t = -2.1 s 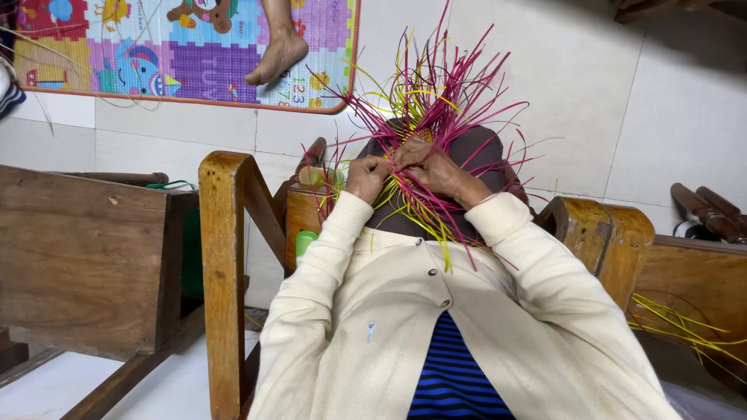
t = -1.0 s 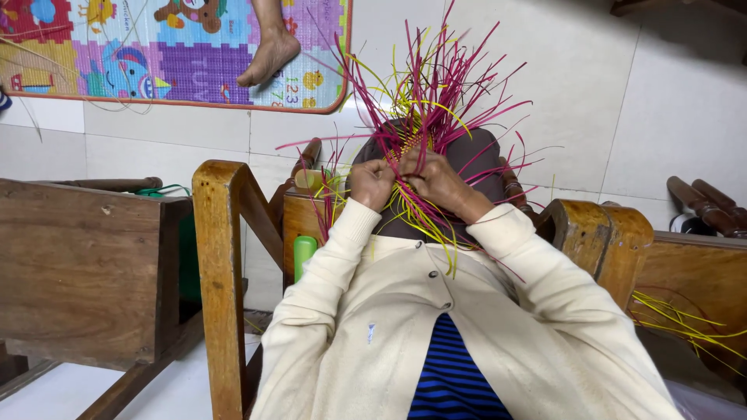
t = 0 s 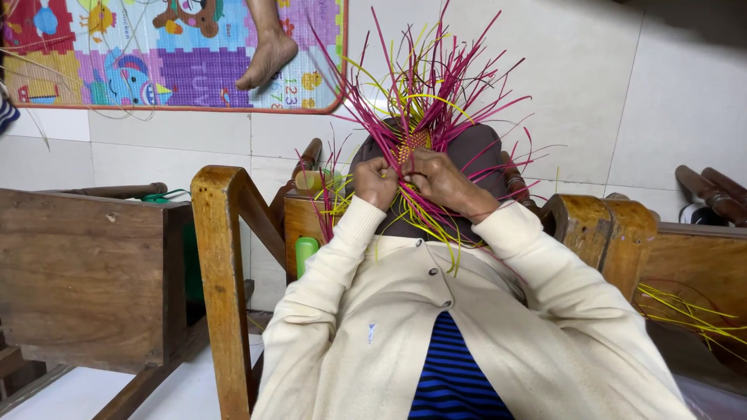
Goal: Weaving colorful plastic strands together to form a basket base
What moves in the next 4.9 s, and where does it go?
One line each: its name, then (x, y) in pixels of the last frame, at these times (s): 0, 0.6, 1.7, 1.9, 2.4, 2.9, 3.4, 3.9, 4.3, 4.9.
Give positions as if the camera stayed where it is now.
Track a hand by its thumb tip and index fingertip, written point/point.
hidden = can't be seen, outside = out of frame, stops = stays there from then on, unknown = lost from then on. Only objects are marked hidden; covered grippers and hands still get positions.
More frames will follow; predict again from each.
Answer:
right hand: (405, 174)/(402, 177) (424, 161)/(428, 160) (415, 186)/(408, 182) (415, 165)/(406, 158) (405, 165)/(402, 161) (406, 163)/(406, 165) (387, 163)/(388, 167) (342, 200)/(331, 195) (404, 174)/(391, 163) (390, 150)/(398, 156)

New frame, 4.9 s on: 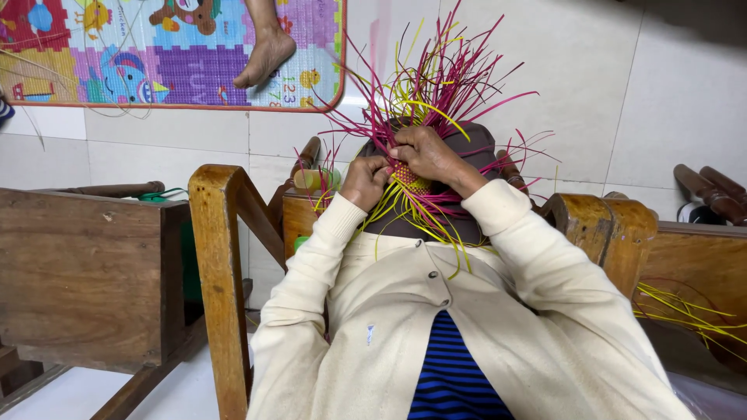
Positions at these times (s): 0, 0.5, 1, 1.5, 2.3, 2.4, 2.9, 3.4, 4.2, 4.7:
left hand: (391, 167)/(398, 171) (389, 168)/(397, 172) (386, 171)/(394, 175) (391, 171)/(392, 167) (399, 164)/(397, 170) (404, 174)/(394, 176) (383, 173)/(389, 178) (383, 172)/(392, 172) (385, 170)/(390, 164) (389, 169)/(391, 174)
right hand: (391, 150)/(399, 156) (396, 156)/(392, 151) (393, 171)/(394, 169) (402, 171)/(391, 162) (341, 241)/(340, 246) (339, 248)/(340, 249) (404, 175)/(389, 165) (395, 166)/(389, 169) (394, 162)/(393, 162) (383, 141)/(383, 142)

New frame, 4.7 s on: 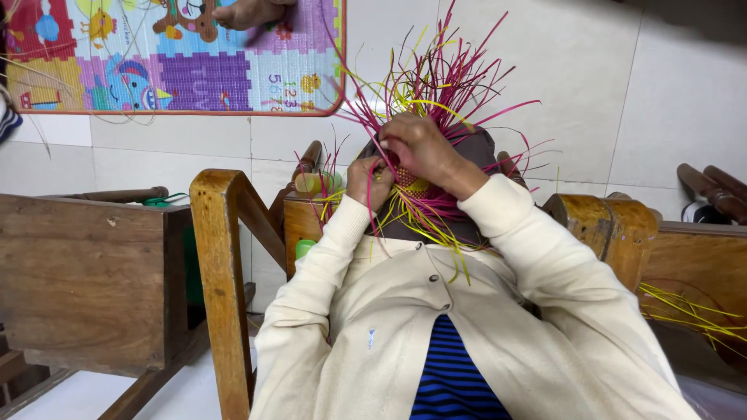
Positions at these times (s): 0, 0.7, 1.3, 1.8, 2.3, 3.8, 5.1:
left hand: (389, 169)/(390, 174) (399, 173)/(397, 175) (390, 164)/(399, 169) (401, 159)/(408, 161) (402, 162)/(406, 161) (398, 161)/(406, 165) (375, 174)/(380, 171)
right hand: (381, 141)/(381, 143) (396, 159)/(399, 160) (386, 148)/(385, 154) (433, 160)/(434, 155) (423, 148)/(425, 151) (399, 158)/(395, 154) (382, 177)/(377, 167)

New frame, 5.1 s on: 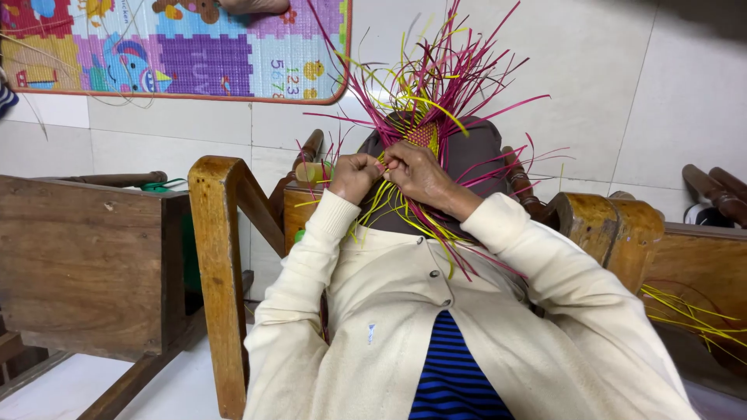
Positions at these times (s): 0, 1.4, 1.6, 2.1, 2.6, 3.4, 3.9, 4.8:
left hand: (379, 168)/(385, 166) (385, 164)/(389, 165) (377, 164)/(384, 163) (378, 163)/(380, 160) (376, 162)/(379, 169) (377, 162)/(381, 168) (385, 163)/(387, 161) (401, 166)/(406, 165)
right hand: (387, 172)/(382, 162) (369, 150)/(367, 141) (374, 173)/(376, 170) (386, 180)/(388, 166) (380, 175)/(388, 167) (382, 173)/(390, 167) (390, 177)/(381, 179) (445, 232)/(439, 236)

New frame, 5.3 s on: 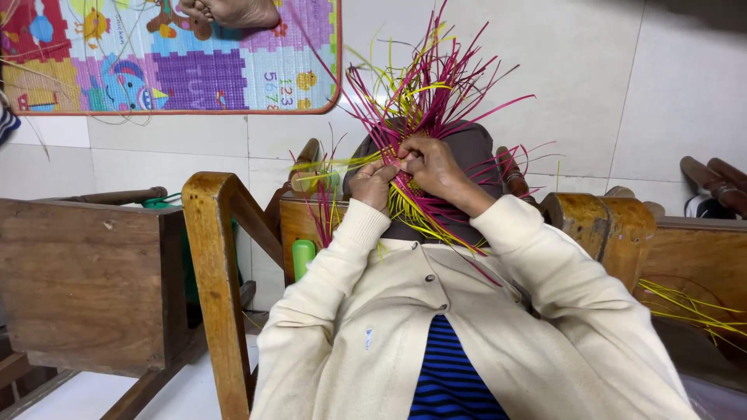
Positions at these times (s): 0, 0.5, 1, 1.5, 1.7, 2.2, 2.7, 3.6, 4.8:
left hand: (402, 163)/(393, 157) (395, 167)/(397, 156) (387, 157)/(383, 166) (375, 170)/(380, 175) (375, 172)/(378, 176) (373, 168)/(380, 170) (376, 171)/(380, 176) (377, 172)/(380, 181) (387, 165)/(388, 163)
right hand: (401, 163)/(396, 156) (400, 166)/(390, 159) (319, 215)/(316, 219) (399, 164)/(392, 158) (399, 176)/(391, 159) (383, 164)/(374, 156) (377, 158)/(378, 154) (388, 171)/(386, 178) (392, 156)/(389, 157)

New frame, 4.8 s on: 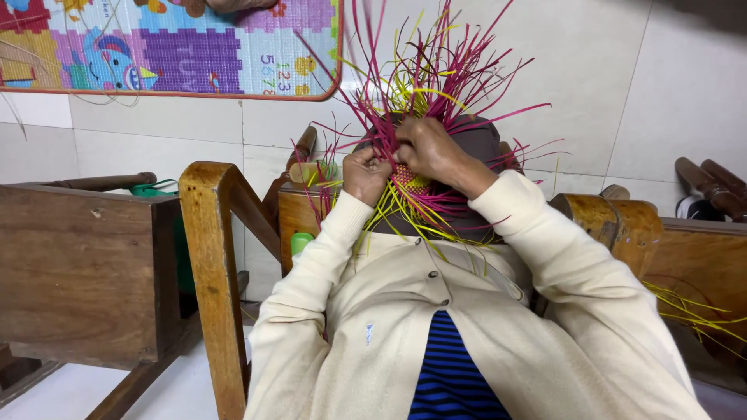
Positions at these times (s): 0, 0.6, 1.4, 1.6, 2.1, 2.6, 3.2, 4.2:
pink and yellow woven basket base: (409, 160) (410, 163) (414, 161) (414, 162) (414, 153) (418, 155) (395, 154) (387, 149)
left hand: (393, 160)/(394, 158) (393, 161)/(394, 162) (398, 168)/(396, 168) (400, 156)/(401, 159) (399, 155)/(402, 167) (404, 166)/(400, 165) (380, 168)/(378, 162) (365, 169)/(363, 168)
right hand: (400, 151)/(396, 152) (388, 138)/(386, 141) (394, 142)/(391, 146) (403, 142)/(399, 141) (407, 177)/(404, 178) (423, 211)/(410, 223) (421, 205)/(414, 200) (422, 191)/(416, 182)

